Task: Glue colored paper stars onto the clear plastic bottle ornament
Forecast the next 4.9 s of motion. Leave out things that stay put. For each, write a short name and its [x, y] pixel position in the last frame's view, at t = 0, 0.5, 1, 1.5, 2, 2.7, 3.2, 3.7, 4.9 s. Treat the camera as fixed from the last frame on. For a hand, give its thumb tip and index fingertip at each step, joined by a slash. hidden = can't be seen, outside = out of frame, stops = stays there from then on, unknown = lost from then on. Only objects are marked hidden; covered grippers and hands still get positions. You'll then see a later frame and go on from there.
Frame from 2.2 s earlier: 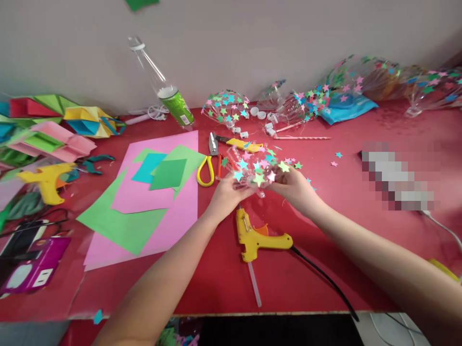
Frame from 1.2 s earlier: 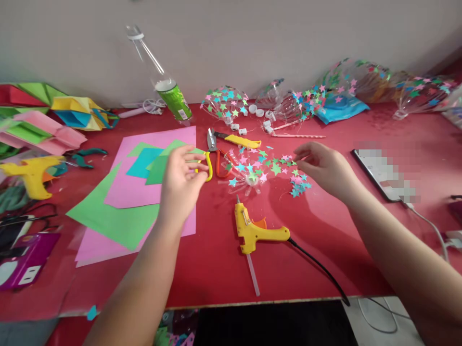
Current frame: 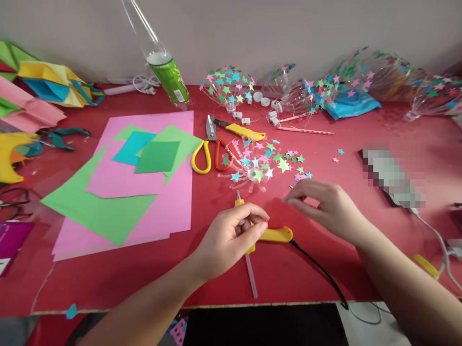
yellow hot glue gun: [263, 235] [258, 235] [252, 235] [293, 223] [292, 221] [291, 220] [291, 219] [291, 220] [266, 231]
blue paper star: [286, 200] [257, 222] [222, 185] [233, 191] [235, 190] [235, 189] [234, 190] [235, 189] [265, 216]
left hand: [263, 224]/[267, 223] [248, 220]/[247, 233] [216, 189]/[218, 196] [230, 195]/[231, 201] [231, 195]/[230, 201] [231, 195]/[231, 201] [230, 195]/[231, 201] [229, 195]/[232, 202] [263, 215]/[258, 227]
right hand: [290, 201]/[289, 205] [264, 235]/[260, 225] [271, 239]/[255, 227] [279, 238]/[279, 229] [281, 236]/[286, 236] [280, 234]/[291, 236] [279, 235]/[287, 235] [278, 234]/[286, 234] [279, 221]/[270, 220]

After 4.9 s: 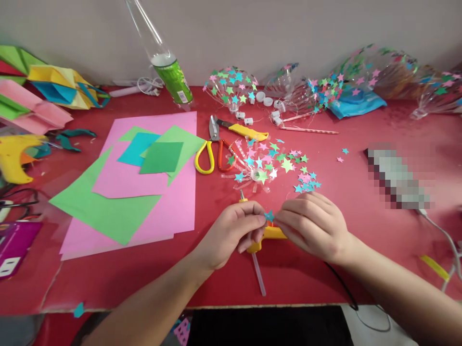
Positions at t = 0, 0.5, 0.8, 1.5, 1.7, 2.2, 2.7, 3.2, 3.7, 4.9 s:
blue paper star: [269, 216] [278, 199] [269, 199] [270, 197] [269, 197] [268, 196] [267, 196] [269, 194] [265, 195] [253, 190]
left hand: [267, 216]/[263, 228] [266, 216]/[264, 195] [268, 220]/[265, 189] [266, 223]/[268, 194] [266, 224]/[269, 196] [265, 224]/[267, 196] [265, 226]/[266, 192] [266, 227]/[268, 194] [265, 233]/[268, 195] [247, 203]/[245, 190]
right hand: [283, 222]/[275, 220] [287, 201]/[288, 204] [279, 199]/[280, 201] [282, 195]/[281, 201] [279, 193]/[280, 198] [277, 194]/[276, 194] [279, 195]/[277, 196] [273, 194]/[275, 192] [270, 194]/[274, 194] [279, 193]/[277, 194]

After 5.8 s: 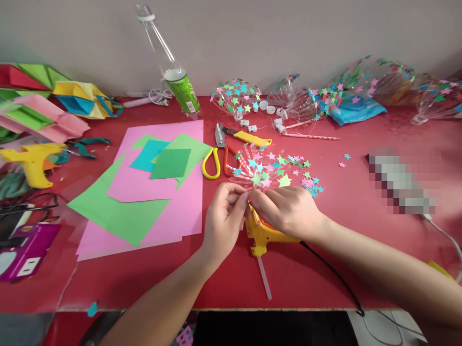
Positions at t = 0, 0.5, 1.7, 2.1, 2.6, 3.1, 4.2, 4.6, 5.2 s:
yellow hot glue gun: [264, 235] [264, 235] [264, 235] [264, 235] [264, 235] [264, 235] [295, 228] [297, 225] [297, 224]
pink paper star: hidden hidden hidden hidden [276, 214] [269, 221] [237, 190] [242, 193] [241, 192]
left hand: [248, 192]/[245, 197] [216, 185]/[221, 199] [236, 189]/[236, 191] [238, 191]/[238, 193] [273, 221]/[275, 225] [268, 221]/[268, 229] [232, 194]/[235, 199] [237, 198]/[240, 204] [237, 198]/[240, 204]
right hand: [261, 200]/[258, 198] [267, 200]/[261, 198] [307, 182]/[307, 180] [306, 180]/[306, 182] [287, 224]/[279, 222] [284, 232]/[274, 225] [285, 239]/[282, 229] [287, 237]/[290, 238] [287, 234]/[290, 238]

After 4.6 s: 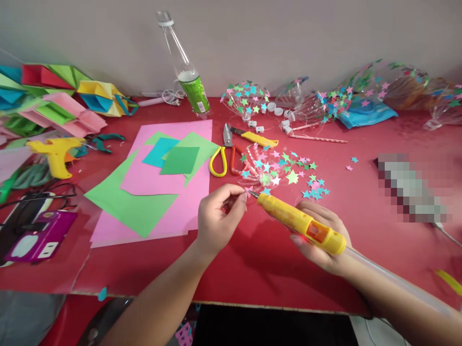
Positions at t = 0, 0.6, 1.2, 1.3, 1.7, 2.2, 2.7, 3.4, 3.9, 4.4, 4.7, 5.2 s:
yellow hot glue gun: [302, 224] [302, 223] [301, 222] [301, 222] [295, 224] [262, 238] [267, 239] stops
pink paper star: [248, 190] [248, 189] [248, 189] [248, 189] [245, 192] [252, 196] [258, 203] [265, 203] [264, 202] [266, 200] stops
left hand: [243, 195]/[247, 200] [243, 195]/[246, 201] [243, 194]/[246, 201] [243, 194]/[246, 202] [237, 197]/[243, 202] [246, 197]/[248, 206] [256, 202]/[254, 211] [254, 197]/[260, 190] [260, 205]/[265, 196] stops
right hand: [292, 235]/[295, 236] [292, 232]/[294, 236] [291, 232]/[297, 237] [290, 232]/[297, 237] [288, 231]/[287, 231] [277, 238]/[265, 224] [267, 209]/[264, 208] [272, 208]/[271, 211] [272, 205]/[272, 206] [273, 202]/[272, 203] [273, 200]/[273, 201] [271, 201]/[272, 197]

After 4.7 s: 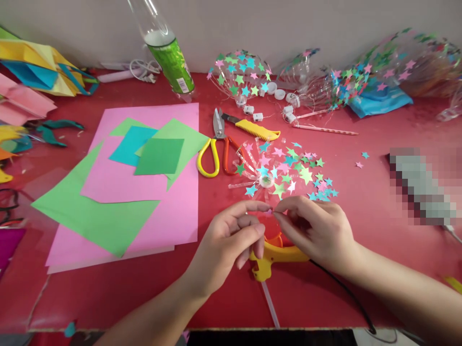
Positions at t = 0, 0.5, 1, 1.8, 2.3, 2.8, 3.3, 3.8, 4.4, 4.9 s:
pink paper star: [271, 211] [271, 209] [272, 208] [304, 193] stops
left hand: [264, 223]/[269, 210] [264, 222]/[270, 205] [264, 221]/[270, 204] [251, 220]/[252, 206] [208, 180]/[217, 204] [174, 169]/[163, 155] [219, 175]/[222, 157] [223, 176]/[223, 165] [212, 186]/[217, 208] [244, 203]/[248, 204]
right hand: [281, 214]/[280, 215] [279, 215]/[279, 211] [277, 215]/[273, 207] [285, 210]/[282, 203] [302, 194]/[301, 182] [297, 193]/[291, 171] [314, 180]/[316, 156] [309, 176]/[306, 151] [319, 178]/[317, 177] [314, 177]/[308, 183]

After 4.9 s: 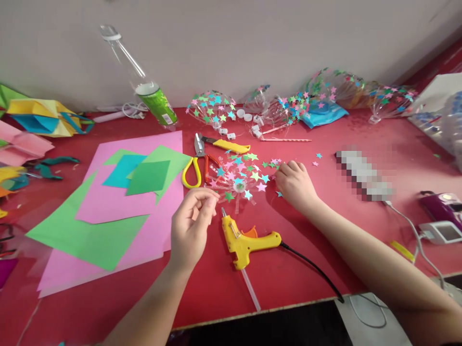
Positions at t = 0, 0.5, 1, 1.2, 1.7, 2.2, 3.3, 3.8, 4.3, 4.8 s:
yellow hot glue gun: [247, 244] [247, 244] [247, 244] [247, 244] [240, 248] [264, 235] [267, 231] [267, 231] [268, 231] [248, 249]
pink paper star: hidden [280, 171] [249, 232] [228, 220] [198, 197] [211, 203] [213, 203] [213, 203] [213, 204] [199, 202]
left hand: [214, 198]/[217, 200] [216, 212]/[222, 211] [241, 231]/[246, 241] [224, 219]/[229, 228] [193, 199]/[197, 209] [207, 204]/[210, 214] [209, 207]/[213, 215] [208, 206]/[213, 216] [208, 205]/[213, 216] [195, 206]/[200, 214]
right hand: [279, 177]/[277, 183] [282, 173]/[282, 178] [257, 225]/[258, 229] [255, 235]/[258, 237] [267, 247]/[249, 241] [252, 252]/[257, 235] [257, 241]/[267, 241] [256, 241]/[269, 241] [256, 242]/[268, 241] [252, 246]/[249, 242]

